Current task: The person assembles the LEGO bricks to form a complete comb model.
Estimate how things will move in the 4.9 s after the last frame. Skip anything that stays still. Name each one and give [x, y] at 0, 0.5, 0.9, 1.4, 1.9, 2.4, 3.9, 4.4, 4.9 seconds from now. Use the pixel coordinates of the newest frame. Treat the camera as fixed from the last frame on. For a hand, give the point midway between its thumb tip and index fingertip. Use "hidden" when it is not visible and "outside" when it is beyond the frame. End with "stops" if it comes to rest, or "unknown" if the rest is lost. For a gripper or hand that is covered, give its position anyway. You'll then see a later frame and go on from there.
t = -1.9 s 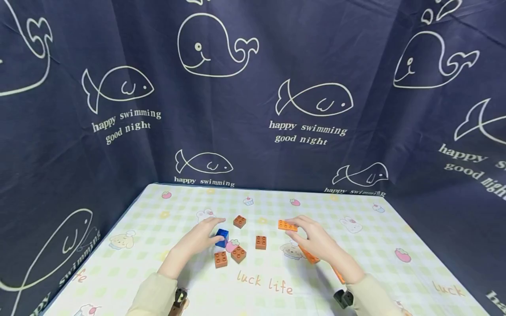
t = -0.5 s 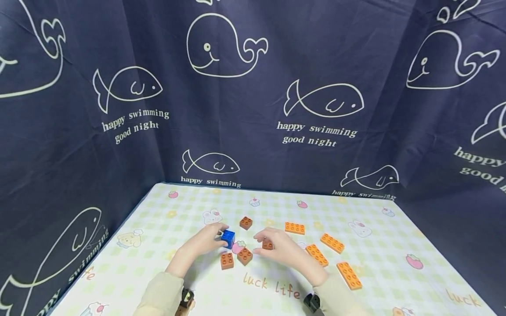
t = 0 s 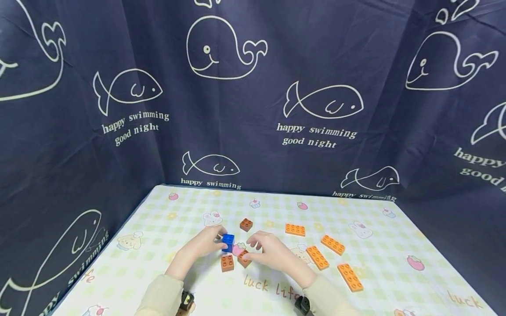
blue square brick: [228, 242] [228, 243] [228, 242] [227, 243] [228, 243] [228, 243] [239, 244] [252, 250] [265, 255]
brown square brick: [244, 259] [245, 258] [245, 258] [245, 258] [245, 257] [246, 257] [270, 243] [283, 244] [292, 246]
left hand: [232, 241] [232, 243] [231, 243] [231, 243] [231, 244] [232, 244] [244, 245] [256, 252] [270, 257]
right hand: [249, 251] [247, 256] [248, 258] [250, 262] [248, 259] [248, 261] [272, 244] [286, 245] [296, 247]

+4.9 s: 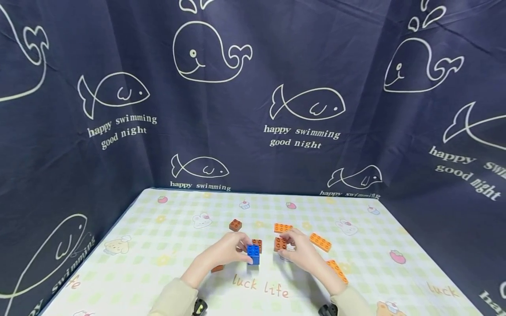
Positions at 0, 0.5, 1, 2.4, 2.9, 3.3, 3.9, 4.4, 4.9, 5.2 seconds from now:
blue square brick: [253, 254] [264, 258] [265, 260] [265, 268] stops
brown square brick: [280, 244] [284, 244] [283, 245] [266, 255] stops
left hand: [258, 256] [268, 260] [269, 262] stops
right hand: [283, 244] [288, 246] [286, 246] [269, 257] stops

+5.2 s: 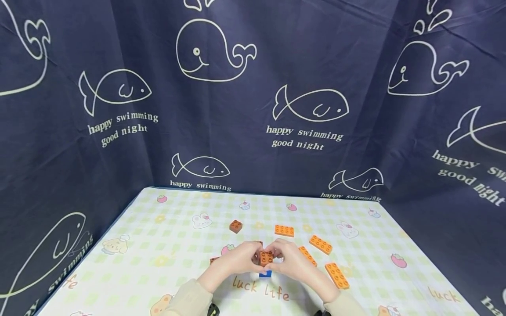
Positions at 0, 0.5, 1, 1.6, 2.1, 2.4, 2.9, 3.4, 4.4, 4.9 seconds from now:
right hand: [269, 261] [271, 256] [280, 249] [292, 241] [300, 242] [303, 244] [306, 247] [308, 251] [308, 258] [307, 260]

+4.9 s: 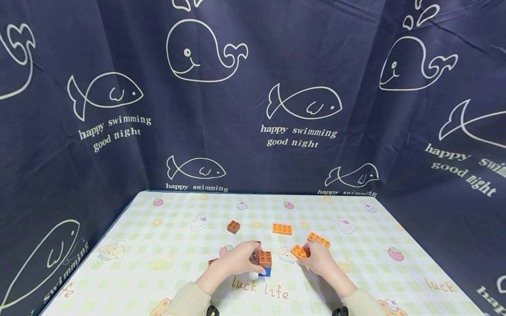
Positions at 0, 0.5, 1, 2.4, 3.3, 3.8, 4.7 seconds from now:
orange flat rectangular brick: [301, 255] [300, 255] [300, 253] [286, 243] [277, 250] [273, 253] [272, 254]
right hand: [305, 258] [304, 258] [304, 253] [290, 244] [279, 250] [275, 254] [272, 256]

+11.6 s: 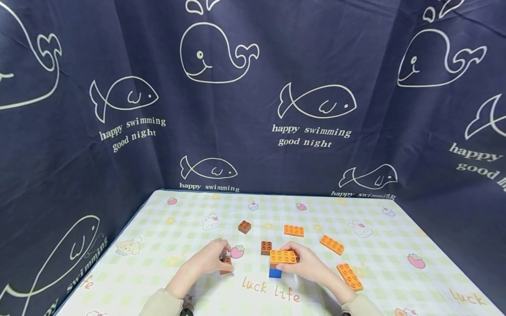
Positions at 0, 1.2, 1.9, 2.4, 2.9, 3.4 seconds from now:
brown square brick: [226, 265] [231, 257] [243, 249] [250, 247] [256, 246] [267, 246]
left hand: [237, 264] [239, 261] [250, 251] [256, 250] [264, 248] [274, 250]

